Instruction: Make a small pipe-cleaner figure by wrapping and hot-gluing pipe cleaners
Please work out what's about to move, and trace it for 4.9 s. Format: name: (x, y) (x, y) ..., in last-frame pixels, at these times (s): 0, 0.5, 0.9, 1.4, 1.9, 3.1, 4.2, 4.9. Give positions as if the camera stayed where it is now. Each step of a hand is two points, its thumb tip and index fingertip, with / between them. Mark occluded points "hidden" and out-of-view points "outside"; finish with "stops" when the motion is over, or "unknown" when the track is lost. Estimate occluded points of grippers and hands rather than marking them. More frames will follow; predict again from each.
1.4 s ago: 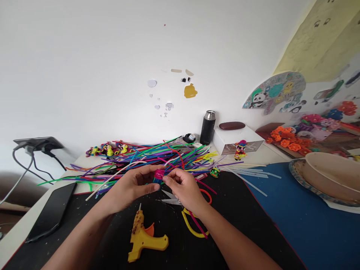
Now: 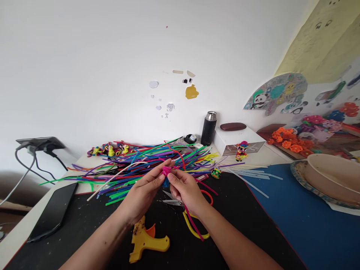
left hand: (166, 174)/(171, 162) (165, 174)/(169, 166) (166, 175)/(169, 171) (166, 173)/(171, 169) (171, 183)/(173, 162) (165, 188)/(169, 167) (165, 185)/(167, 167) (168, 189)/(167, 168)
right hand: (167, 173)/(165, 179) (171, 172)/(170, 182) (168, 175)/(168, 183) (169, 175)/(168, 183) (171, 173)/(173, 184) (165, 177)/(170, 185) (170, 171)/(174, 180) (173, 172)/(169, 186)

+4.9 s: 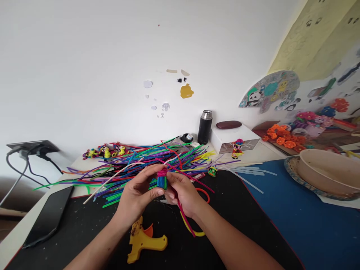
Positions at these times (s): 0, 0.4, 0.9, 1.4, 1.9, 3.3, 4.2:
right hand: (168, 172)/(165, 186) (167, 170)/(169, 184) (161, 175)/(163, 184) (163, 175)/(165, 184) (165, 172)/(165, 184) (165, 172)/(168, 183) (167, 170)/(171, 185)

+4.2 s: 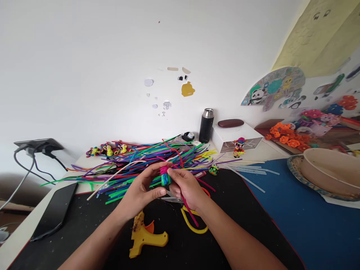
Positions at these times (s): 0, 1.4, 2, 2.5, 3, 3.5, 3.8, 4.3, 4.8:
pink and blue pipe-cleaner figure: (165, 176) (158, 179) (158, 176) (158, 177) (160, 177) (161, 178) (159, 179) (157, 179) (156, 177)
left hand: (167, 188)/(168, 164) (165, 186)/(167, 170) (164, 183)/(165, 168) (165, 187)/(165, 167) (164, 186)/(165, 163) (164, 186)/(167, 164) (166, 188)/(166, 167) (162, 187)/(164, 170) (159, 186)/(162, 169)
right hand: (168, 168)/(171, 183) (159, 178)/(162, 185) (161, 175)/(166, 184) (162, 175)/(167, 184) (164, 175)/(164, 189) (163, 175)/(170, 187) (160, 177)/(163, 186) (157, 180)/(162, 189) (160, 177)/(163, 185)

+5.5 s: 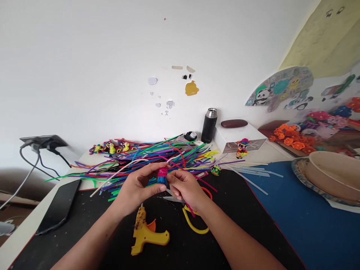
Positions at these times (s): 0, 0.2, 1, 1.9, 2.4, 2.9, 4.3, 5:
right hand: (166, 173)/(170, 185) (167, 174)/(169, 187) (167, 173)/(172, 182) (164, 173)/(169, 183) (167, 171)/(169, 182) (168, 170)/(170, 180) (172, 168)/(170, 185) (167, 172)/(170, 186)

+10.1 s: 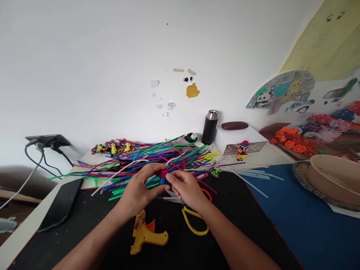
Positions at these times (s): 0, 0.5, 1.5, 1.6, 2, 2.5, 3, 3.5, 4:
left hand: (169, 185)/(168, 169) (167, 183)/(166, 167) (170, 184)/(169, 169) (170, 183)/(168, 168) (167, 181)/(165, 166) (168, 186)/(164, 167) (169, 184)/(166, 165) (163, 176)/(169, 165) (164, 177)/(166, 169)

